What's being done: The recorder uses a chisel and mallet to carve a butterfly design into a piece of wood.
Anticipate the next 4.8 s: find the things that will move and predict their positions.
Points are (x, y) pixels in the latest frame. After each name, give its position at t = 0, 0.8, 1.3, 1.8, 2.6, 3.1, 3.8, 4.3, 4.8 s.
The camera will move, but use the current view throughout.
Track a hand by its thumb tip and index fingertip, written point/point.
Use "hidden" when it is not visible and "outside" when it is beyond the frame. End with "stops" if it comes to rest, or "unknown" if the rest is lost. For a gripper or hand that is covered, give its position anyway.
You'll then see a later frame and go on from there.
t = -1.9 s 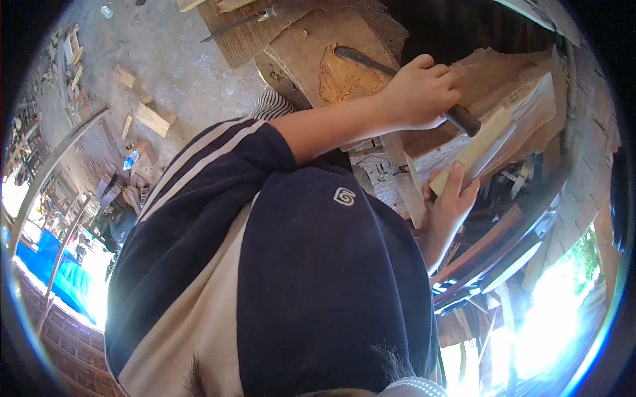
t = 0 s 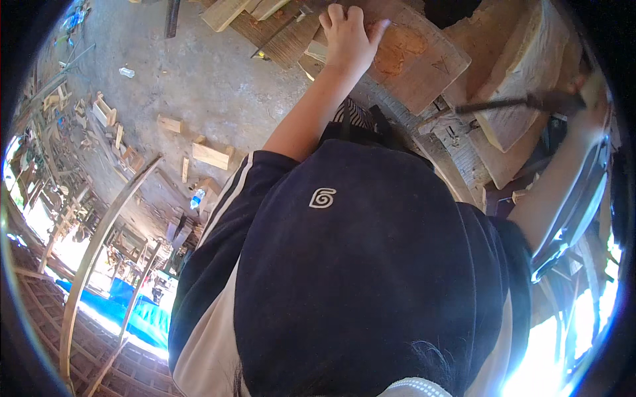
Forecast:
chisel with dark wooden handle: (525, 102) (486, 171) (478, 142) (479, 122) (481, 122) (478, 107) (481, 105) (475, 101) (464, 87)
pale wooden block mallet: (593, 91) (558, 220) (580, 210) (579, 201) (575, 204) (586, 224) (533, 182) (570, 250) (518, 157)
left hand: (377, 23)/(357, 15) (367, 89)/(362, 79) (489, 168)/(494, 144) (485, 157)/(485, 138) (488, 149)/(491, 136) (491, 139)/(493, 123) (492, 135)/(493, 120) (487, 128)/(486, 115) (483, 114)/(484, 103)

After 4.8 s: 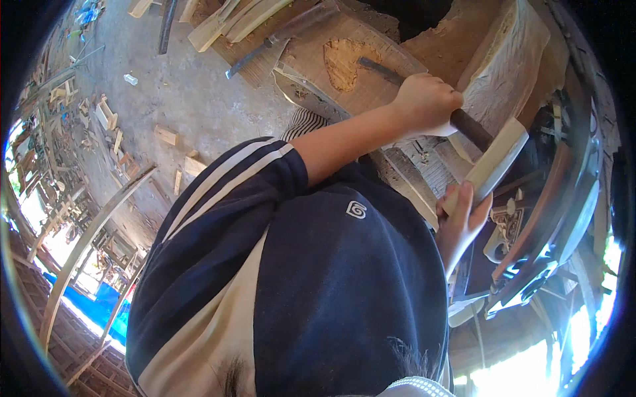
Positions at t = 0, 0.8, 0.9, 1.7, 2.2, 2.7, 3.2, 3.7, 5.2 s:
chisel with dark wooden handle: (429, 99) (459, 87) (457, 86) (449, 107) (441, 112) (426, 114) (429, 106) (443, 77) (372, 52)
pale wooden block mallet: (489, 168) (565, 228) (566, 224) (564, 206) (560, 231) (508, 235) (504, 239) (493, 174) (514, 166)
left hand: (451, 126)/(450, 113) (485, 104)/(481, 90) (484, 101)/(481, 86) (465, 143)/(472, 131) (455, 143)/(463, 135) (444, 141)/(447, 140) (445, 133)/(453, 129) (464, 106)/(470, 96) (409, 76)/(401, 55)
right hand: (485, 191)/(487, 185) (552, 240)/(542, 228) (554, 234)/(545, 221) (553, 220)/(537, 207) (544, 246)/(535, 221) (476, 225)/(483, 218) (470, 227)/(480, 219) (475, 206)/(485, 199) (502, 167)/(504, 174)

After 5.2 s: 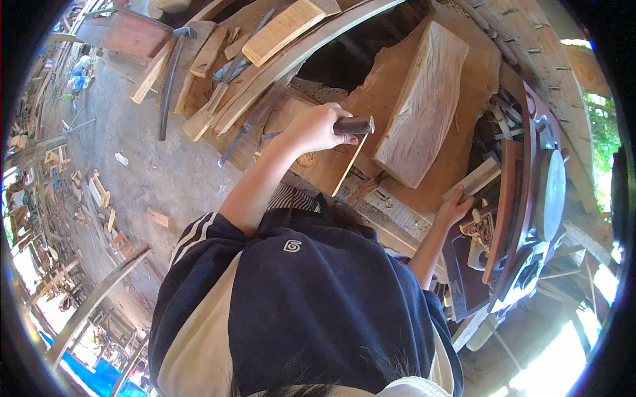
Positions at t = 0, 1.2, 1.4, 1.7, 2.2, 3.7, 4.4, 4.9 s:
chisel with dark wooden handle: (326, 129) (385, 142) (386, 140) (387, 140) (386, 139) (381, 145) (385, 134) (383, 133)
pale wooden block mallet: (472, 182) (498, 197) (500, 203) (526, 256) (523, 246) (504, 209) (510, 201) (459, 170)
left hand: (356, 141)/(348, 125) (409, 156)/(408, 145) (408, 149)/(409, 142) (410, 149)/(409, 142) (410, 149)/(407, 140) (405, 166)/(404, 160) (412, 144)/(407, 137) (409, 143)/(405, 138)
right hand: (461, 187)/(466, 192) (477, 204)/(482, 191) (481, 213)/(481, 194) (513, 256)/(504, 218) (508, 256)/(504, 222) (488, 221)/(494, 197) (497, 207)/(482, 189) (456, 200)/(457, 197)

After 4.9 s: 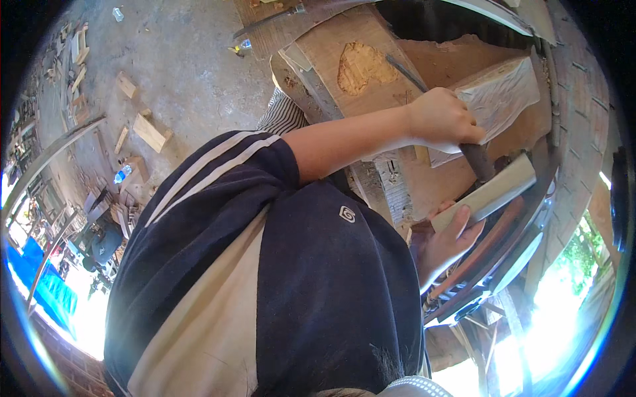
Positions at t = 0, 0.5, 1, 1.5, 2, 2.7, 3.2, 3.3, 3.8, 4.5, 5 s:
chisel with dark wooden handle: (445, 115) (441, 115) (444, 107) (454, 92) (446, 99) (441, 129) (443, 116) (442, 113) (431, 113) (434, 101) outside
pale wooden block mallet: (487, 197) (504, 286) (510, 212) (528, 245) (534, 219) (516, 240) (527, 248) (531, 256) (517, 267) (523, 256) (497, 251)
left hand: (462, 141)/(464, 136) (455, 141)/(459, 137) (457, 132)/(460, 128) (476, 109)/(476, 105) (466, 119)/(467, 116) (450, 163)/(456, 156) (455, 152)/(465, 140) (454, 152)/(461, 140) (443, 148)/(447, 138) (447, 133)/(451, 124) outside
right hand: (471, 221)/(469, 217) (483, 247)/(495, 253) (504, 223)/(491, 211) (520, 230)/(517, 216) (525, 214)/(516, 218) (507, 256)/(505, 237) (514, 270)/(512, 253) (520, 276)/(519, 257) (491, 257)/(484, 243) (511, 262)/(510, 247) (489, 262)/(484, 247)

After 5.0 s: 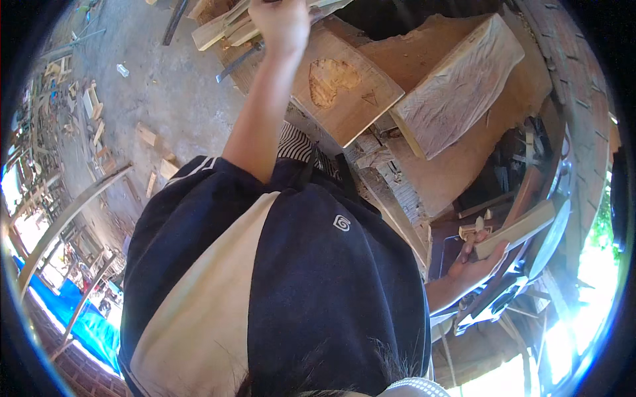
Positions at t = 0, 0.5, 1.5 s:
chisel with dark wooden handle: (276, 8) (318, 60) (283, 44)
pale wooden block mallet: (515, 230) (506, 239) (394, 246)
left hand: outside (346, 63)/(322, 59) (316, 48)/(311, 47)
right hand: (508, 244)/(501, 229) (497, 247)/(494, 238) (381, 254)/(378, 249)

